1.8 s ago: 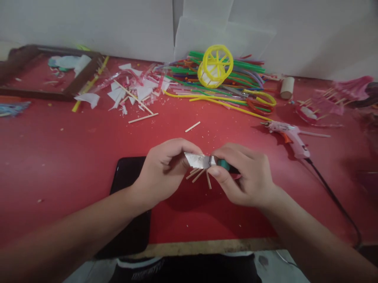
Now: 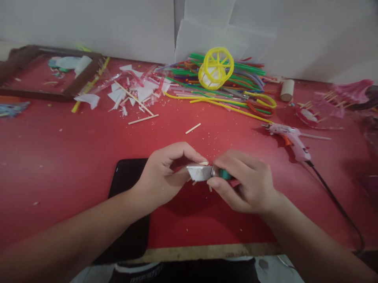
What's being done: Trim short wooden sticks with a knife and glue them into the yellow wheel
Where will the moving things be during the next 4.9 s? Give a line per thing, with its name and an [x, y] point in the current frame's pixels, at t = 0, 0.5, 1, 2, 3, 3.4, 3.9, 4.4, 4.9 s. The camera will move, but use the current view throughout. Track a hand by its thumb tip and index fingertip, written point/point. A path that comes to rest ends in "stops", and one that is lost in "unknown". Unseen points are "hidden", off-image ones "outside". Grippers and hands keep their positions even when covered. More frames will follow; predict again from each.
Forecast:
utility knife with green handle: [221, 173] [221, 173] [220, 174] [239, 154] [221, 173] [222, 173] [224, 169] [220, 171] [220, 172]
left hand: [202, 171]/[202, 168] [197, 172]/[204, 168] [198, 172]/[204, 168] [206, 168]/[200, 169] [197, 170]/[205, 172] [195, 170]/[204, 174] [198, 167]/[206, 169] stops
right hand: [211, 180]/[215, 175] [208, 182]/[215, 177] [208, 183]/[215, 177] [222, 159]/[227, 158] [208, 179]/[215, 176] [210, 177]/[217, 174] [208, 176]/[214, 172] [207, 178]/[212, 173] [208, 179]/[213, 174]

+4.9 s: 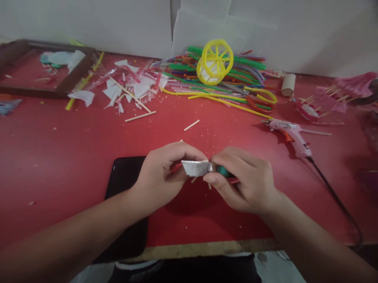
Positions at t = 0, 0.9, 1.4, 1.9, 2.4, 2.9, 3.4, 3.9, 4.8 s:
utility knife with green handle: [219, 169] [220, 169] [219, 171] [271, 135] [216, 162] [216, 163] [216, 164] [217, 167] [219, 167]
short wooden stick: [203, 161] [202, 161] [202, 163] [200, 166] [197, 151] [198, 154] [199, 156] [200, 159] [201, 159]
left hand: [194, 165]/[205, 167] [194, 166]/[205, 166] [191, 167]/[205, 169] [195, 165]/[204, 174] [185, 160]/[197, 154] [189, 161]/[202, 163] [186, 161]/[203, 161] [190, 163]/[202, 169] [192, 163]/[204, 166]
right hand: [206, 177]/[211, 172] [206, 177]/[210, 170] [206, 180]/[210, 173] [245, 137]/[244, 146] [202, 168]/[208, 166] [203, 168]/[207, 168] [202, 170]/[207, 168] [202, 175]/[207, 170] [205, 175]/[209, 169]

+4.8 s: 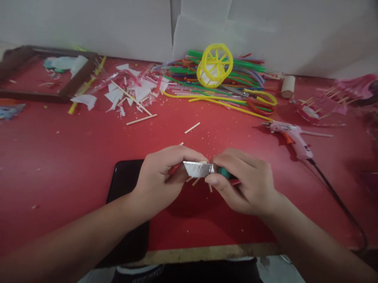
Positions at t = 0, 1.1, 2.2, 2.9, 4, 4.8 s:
utility knife with green handle: [220, 171] [231, 171] [219, 169] [219, 171] [240, 183] [227, 188]
short wooden stick: [202, 163] [197, 153] [203, 160] [204, 162] [206, 165] [203, 159]
left hand: [194, 166]/[206, 169] [201, 155]/[196, 153] [195, 166]/[204, 167] [197, 166]/[206, 169] [203, 163]/[204, 172] [209, 164]/[204, 163]
right hand: [206, 179]/[210, 172] [217, 164]/[211, 163] [206, 177]/[210, 173] [209, 179]/[208, 173] [210, 172]/[208, 160] [204, 176]/[207, 180]

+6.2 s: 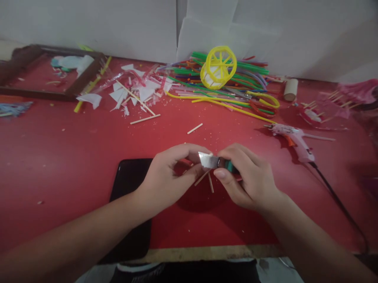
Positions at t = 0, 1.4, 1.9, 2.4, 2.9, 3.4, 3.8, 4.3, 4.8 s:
utility knife with green handle: [228, 165] [227, 174] [226, 173] [225, 175] [227, 173] [226, 170] [224, 173] [225, 173] [230, 170]
short wooden stick: [208, 156] [209, 165] stops
left hand: [203, 167]/[208, 162] [202, 171]/[213, 170] [201, 170]/[212, 170] [198, 169]/[211, 173] [199, 166]/[208, 177] [199, 163]/[209, 168] [199, 166]/[211, 169] [198, 165]/[212, 172] [198, 168]/[210, 177]
right hand: [216, 170]/[218, 165] [214, 183]/[216, 175] [214, 181]/[216, 175] [212, 184]/[216, 178] [219, 171]/[221, 168] [212, 176]/[214, 171] [211, 182]/[213, 174] [213, 182]/[213, 175] [217, 177]/[217, 174]

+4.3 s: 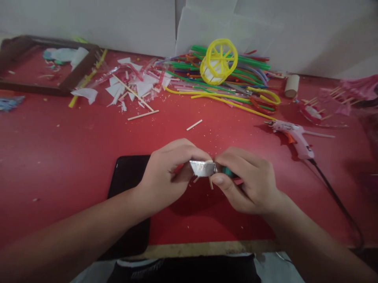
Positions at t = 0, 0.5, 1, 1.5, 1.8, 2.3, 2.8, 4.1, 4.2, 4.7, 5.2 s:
utility knife with green handle: [224, 170] [229, 167] [227, 174] [227, 176] [228, 176] [228, 179] [249, 144] [245, 145] [245, 146] [243, 150] [243, 150]
short wooden stick: [208, 161] [208, 162] [208, 163] [209, 167] [210, 168] [210, 172] hidden [190, 149] [190, 149] [204, 155] [201, 159]
short wooden stick: [194, 125] [194, 125] [194, 125] [194, 125] [194, 125] [194, 125] [194, 125] [191, 146] [192, 146] [210, 153] [206, 159]
left hand: [197, 162]/[211, 169] [197, 164]/[209, 174] [189, 170]/[208, 175] [188, 175]/[209, 179] [188, 175]/[210, 181] [196, 173]/[209, 186] [194, 157]/[196, 158] [188, 143]/[188, 147] [187, 146]/[187, 151] [216, 148]/[210, 154] [212, 156]/[205, 160]
right hand: [212, 179]/[212, 171] [216, 173]/[217, 170] [215, 184]/[217, 179] [215, 184]/[218, 180] [215, 186]/[219, 181] [218, 182]/[219, 178] [237, 140]/[236, 145] [226, 141]/[233, 140] [226, 142]/[232, 141] [205, 179]/[212, 135] [201, 177]/[203, 142]

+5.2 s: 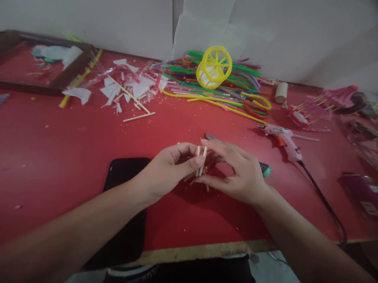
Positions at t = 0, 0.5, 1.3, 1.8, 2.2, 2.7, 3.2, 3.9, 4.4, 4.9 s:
short wooden stick: [198, 161] [203, 165] [204, 166] [204, 168] [204, 168] [205, 170] [205, 171] [206, 170] [205, 172] [201, 165]
short wooden stick: [203, 161] [206, 166] [206, 167] [207, 169] [207, 168] [207, 170] [208, 171] [209, 170] [208, 173] [204, 166]
left hand: [209, 158]/[202, 162] [212, 165]/[202, 163] [213, 166]/[201, 163] [213, 167]/[201, 164] [213, 168]/[201, 165] [217, 170]/[202, 167] [218, 172]/[203, 167] [212, 157]/[206, 166] [218, 170]/[205, 171] [210, 159]/[201, 165]
right hand: [198, 179]/[200, 144] [199, 183]/[199, 145] [199, 185]/[201, 146] [198, 186]/[200, 148] [198, 187]/[200, 145] [199, 189]/[201, 151] [199, 188]/[203, 152] [199, 185]/[202, 151] [198, 191]/[200, 155] [202, 194]/[205, 143]

